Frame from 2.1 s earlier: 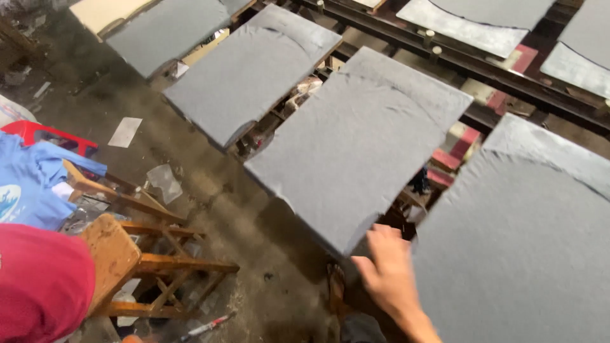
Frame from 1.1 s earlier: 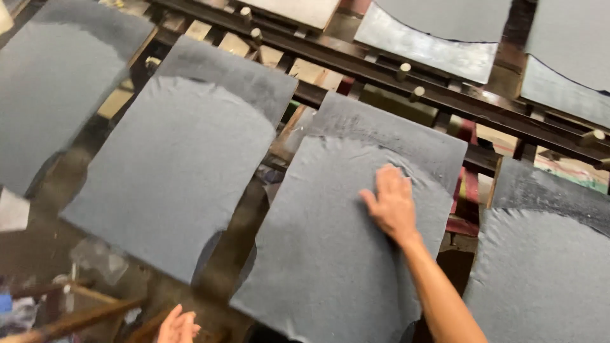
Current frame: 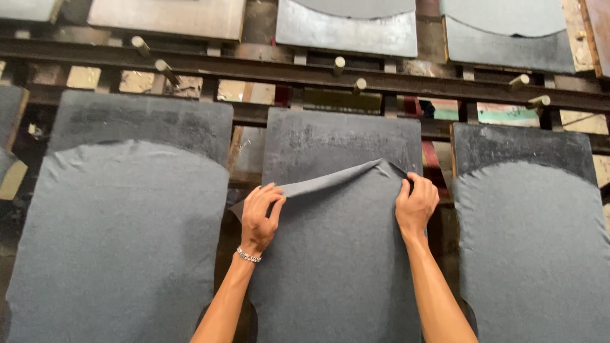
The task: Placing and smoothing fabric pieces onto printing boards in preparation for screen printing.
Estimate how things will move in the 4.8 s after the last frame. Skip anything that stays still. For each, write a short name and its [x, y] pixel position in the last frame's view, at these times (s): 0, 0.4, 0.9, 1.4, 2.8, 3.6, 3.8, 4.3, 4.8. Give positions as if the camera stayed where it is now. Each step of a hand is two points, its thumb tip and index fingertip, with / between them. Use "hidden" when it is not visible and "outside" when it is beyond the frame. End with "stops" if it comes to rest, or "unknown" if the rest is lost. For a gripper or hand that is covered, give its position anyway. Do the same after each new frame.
gray fabric piece: [335, 257] [344, 283] [339, 304] [336, 307] [335, 308] [338, 308] [341, 309] [342, 310] [347, 311]
left hand: [287, 199]/[283, 200] [270, 291]/[274, 292] [267, 331]/[265, 336] [264, 340]/[261, 333] [268, 337]/[263, 330] [267, 337]/[263, 331] [268, 337]/[264, 332] [269, 336]/[266, 330] [285, 309]/[278, 287]
right hand: [405, 181]/[408, 179] [423, 269]/[418, 275] [417, 266]/[412, 258] [433, 235]/[431, 228] [411, 242]/[409, 242] [412, 248]/[410, 244] [410, 246]/[408, 245] [415, 244]/[413, 251] [413, 257]/[409, 264]

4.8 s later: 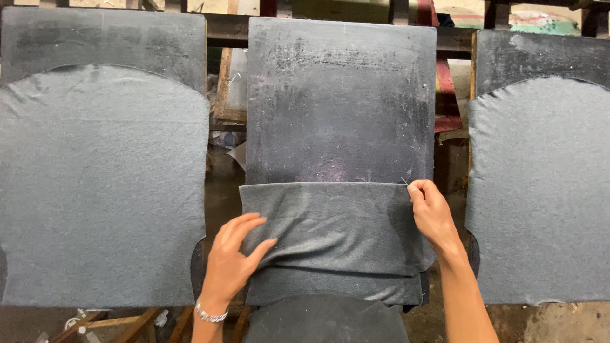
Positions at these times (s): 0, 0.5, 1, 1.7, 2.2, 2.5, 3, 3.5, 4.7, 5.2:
gray fabric piece: [334, 243] [334, 243] [334, 243] [334, 243] [334, 243] [334, 243] [334, 243] [334, 243] [340, 239] [345, 254]
left hand: [273, 243]/[264, 222] [360, 235]/[366, 219] [301, 223]/[304, 219] [264, 219]/[265, 221] [288, 223]/[288, 224] [318, 224]/[312, 207] [340, 242]/[346, 232] [279, 219]/[281, 216] [247, 257]/[244, 258] [253, 301]/[252, 304]
right hand: [413, 188]/[408, 196] [362, 226]/[359, 235] [405, 187]/[401, 176] [416, 182]/[418, 187] [407, 192]/[403, 200] [403, 196]/[396, 198] [348, 238]/[346, 251] [370, 192]/[367, 183] [445, 249]/[445, 253] [455, 305]/[455, 305]

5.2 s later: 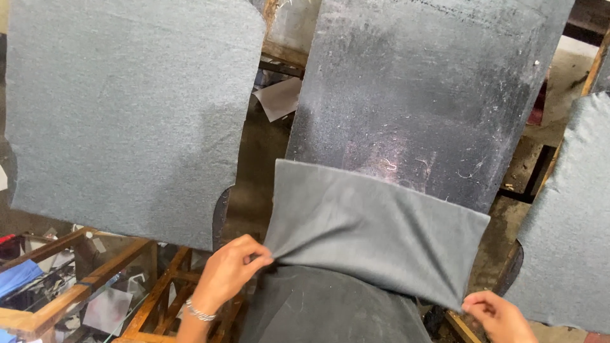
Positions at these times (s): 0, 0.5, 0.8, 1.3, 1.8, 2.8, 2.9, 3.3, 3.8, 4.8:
left hand: [271, 260]/[268, 263] [279, 211]/[260, 192] [276, 200]/[260, 183] [278, 198]/[267, 182] [278, 198]/[264, 182] [277, 198]/[265, 182] [277, 198]/[265, 182] [277, 199]/[264, 182] [340, 245]/[344, 233] [267, 191]/[267, 191]
right hand: [467, 306]/[466, 306] [402, 174]/[401, 170] [396, 169]/[396, 166] [396, 171]/[393, 172] [394, 174]/[393, 173] [407, 173]/[406, 176] [409, 176]/[406, 173] [384, 180]/[391, 188] [343, 237]/[334, 245] [486, 190]/[484, 184]

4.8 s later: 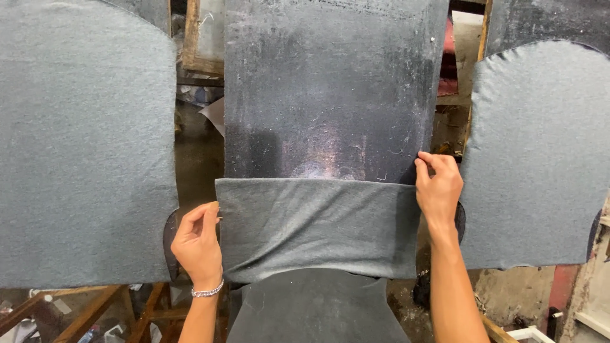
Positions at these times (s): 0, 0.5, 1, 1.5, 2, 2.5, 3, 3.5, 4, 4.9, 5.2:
left hand: [213, 207]/[214, 206] [230, 207]/[216, 199] [230, 208]/[215, 200] [228, 208]/[215, 200] [227, 208]/[212, 201] [227, 208]/[211, 199] [237, 208]/[217, 200] [235, 210]/[215, 200] [257, 219]/[231, 205] [232, 202]/[237, 203] [217, 191]/[218, 188]
right hand: [420, 160]/[418, 154] [415, 159]/[410, 156] [410, 165]/[404, 162] [416, 165]/[417, 150] [412, 162]/[414, 166] [425, 163]/[420, 162] [409, 162]/[412, 157] [415, 160]/[414, 163] [358, 177]/[352, 180] [405, 164]/[405, 154] [407, 158]/[405, 151]

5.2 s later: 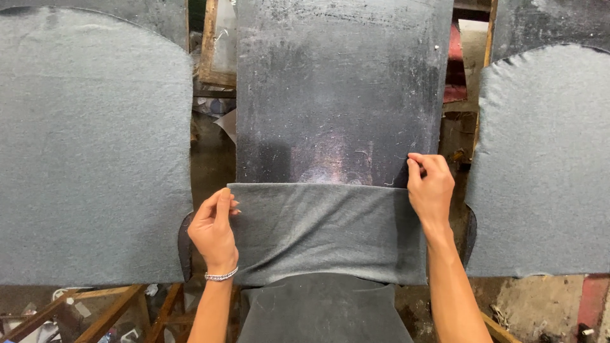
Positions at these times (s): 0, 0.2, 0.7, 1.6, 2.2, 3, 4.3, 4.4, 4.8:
left hand: [226, 193]/[227, 190] [229, 191]/[229, 188] [229, 193]/[228, 189] [241, 189]/[239, 187] [251, 197]/[250, 194] [271, 202]/[278, 211] [234, 194]/[218, 186] stops
right hand: [412, 162]/[410, 155] [413, 158]/[411, 164] [410, 165]/[413, 157] [406, 158]/[413, 163] [419, 186]/[419, 195] [288, 225]/[272, 206] [371, 156]/[369, 155] [370, 157]/[368, 156] [371, 163]/[367, 162]

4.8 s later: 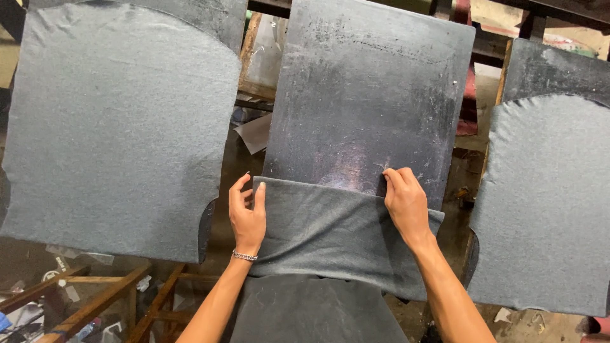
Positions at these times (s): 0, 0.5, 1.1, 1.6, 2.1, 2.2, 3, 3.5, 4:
left hand: [261, 187]/[248, 177] [261, 187]/[248, 177] [262, 188]/[249, 176] [262, 189]/[250, 178] [328, 238]/[324, 206] [321, 236]/[327, 222] [237, 165]/[239, 185] [275, 165]/[274, 163] [256, 164]/[261, 162]
right hand: [388, 177]/[385, 176] [389, 180]/[392, 170] [387, 175]/[387, 180] [399, 193]/[397, 197] [330, 225]/[331, 232] [328, 227]/[322, 230] [411, 195]/[423, 184] [474, 223]/[483, 226] [451, 218]/[455, 216]

